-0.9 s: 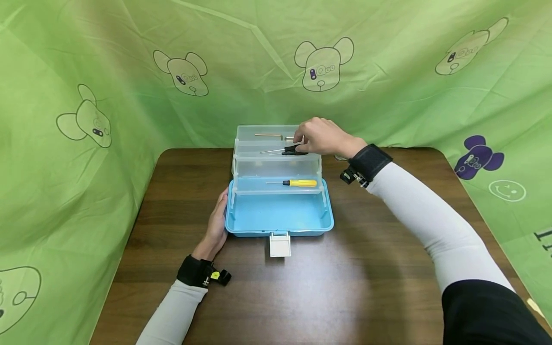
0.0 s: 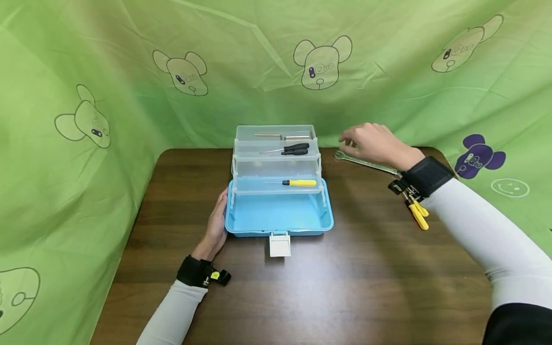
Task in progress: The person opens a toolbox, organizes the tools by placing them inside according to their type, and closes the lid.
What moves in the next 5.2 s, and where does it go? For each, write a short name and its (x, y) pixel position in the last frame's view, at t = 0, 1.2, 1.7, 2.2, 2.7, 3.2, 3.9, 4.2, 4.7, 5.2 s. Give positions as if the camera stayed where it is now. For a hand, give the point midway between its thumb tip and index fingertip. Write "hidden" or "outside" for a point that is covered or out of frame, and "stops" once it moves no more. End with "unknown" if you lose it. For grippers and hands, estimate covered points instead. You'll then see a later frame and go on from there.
yellow-handled screwdriver: (415, 212) (415, 212) (416, 206) (415, 206) (411, 205) (409, 205) (409, 204) (403, 197) (387, 185) (366, 171)
right hand: (347, 146) (416, 192) (424, 210) (425, 215) (425, 214) (425, 216) (420, 211) (414, 203) (401, 193) (377, 176)

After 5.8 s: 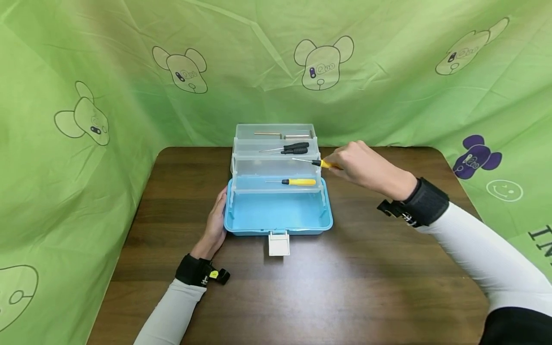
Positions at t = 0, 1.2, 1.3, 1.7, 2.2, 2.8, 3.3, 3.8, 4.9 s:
yellow-handled screwdriver: (322, 164) (292, 173) stops
right hand: (334, 167) (305, 175) (304, 176) (304, 178) (303, 174) (323, 161) (374, 159) (422, 176) (428, 203)

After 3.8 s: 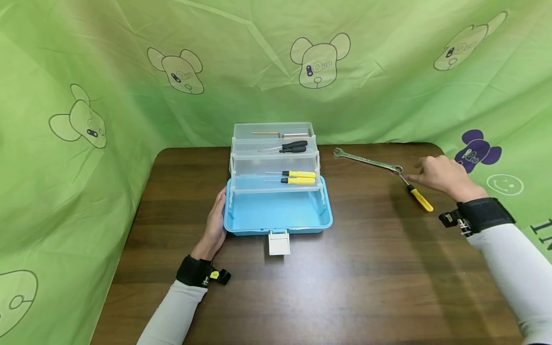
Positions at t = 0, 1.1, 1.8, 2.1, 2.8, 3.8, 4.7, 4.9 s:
yellow-handled screwdriver: (416, 194) (415, 193) (416, 193) (420, 196) (410, 190) (361, 175) (304, 176) (299, 176)
right hand: (420, 172) (427, 199) (428, 201) (434, 205) (422, 194) (371, 177) (313, 179) (307, 179)

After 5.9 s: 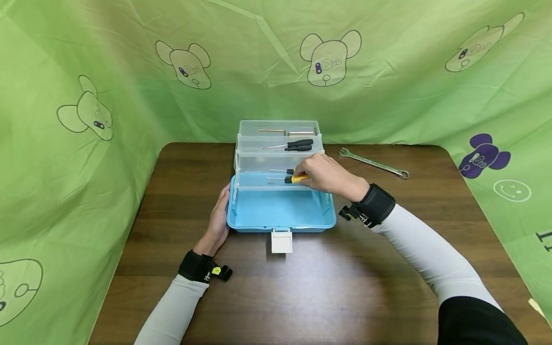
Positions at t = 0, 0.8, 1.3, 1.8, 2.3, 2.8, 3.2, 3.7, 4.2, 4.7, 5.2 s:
right hand: (302, 182) (306, 178) (330, 164) (363, 152) (377, 155) (376, 162) (378, 163) (378, 163) (381, 166) (381, 161) (382, 161)

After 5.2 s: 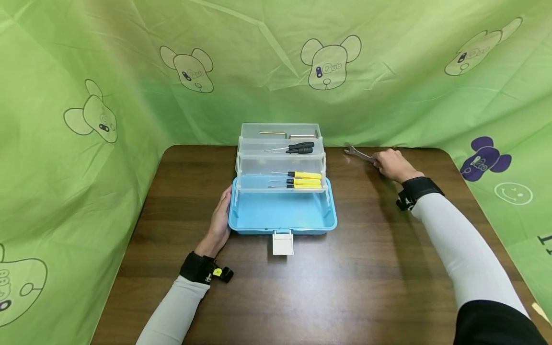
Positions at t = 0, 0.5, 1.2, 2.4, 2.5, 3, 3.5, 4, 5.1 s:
silver combination wrench: (375, 161) (376, 164) (370, 167) (291, 197) (286, 199) (278, 209) (280, 215) (282, 217) (284, 220)
right hand: (382, 163) (383, 166) (379, 170) (303, 201) (298, 202) (290, 211) (289, 217) stops

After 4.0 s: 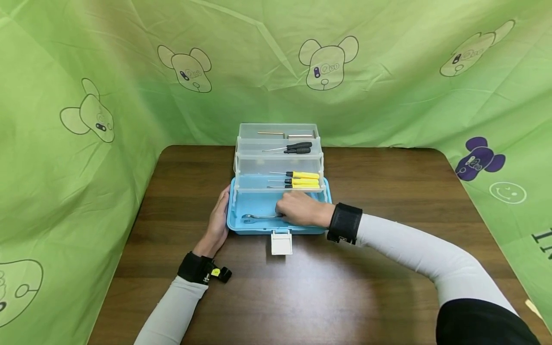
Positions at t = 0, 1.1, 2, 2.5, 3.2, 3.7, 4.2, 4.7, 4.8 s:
right hand: (290, 218) (287, 219) (309, 198) (332, 154) (341, 133) (333, 136) (328, 137) stops

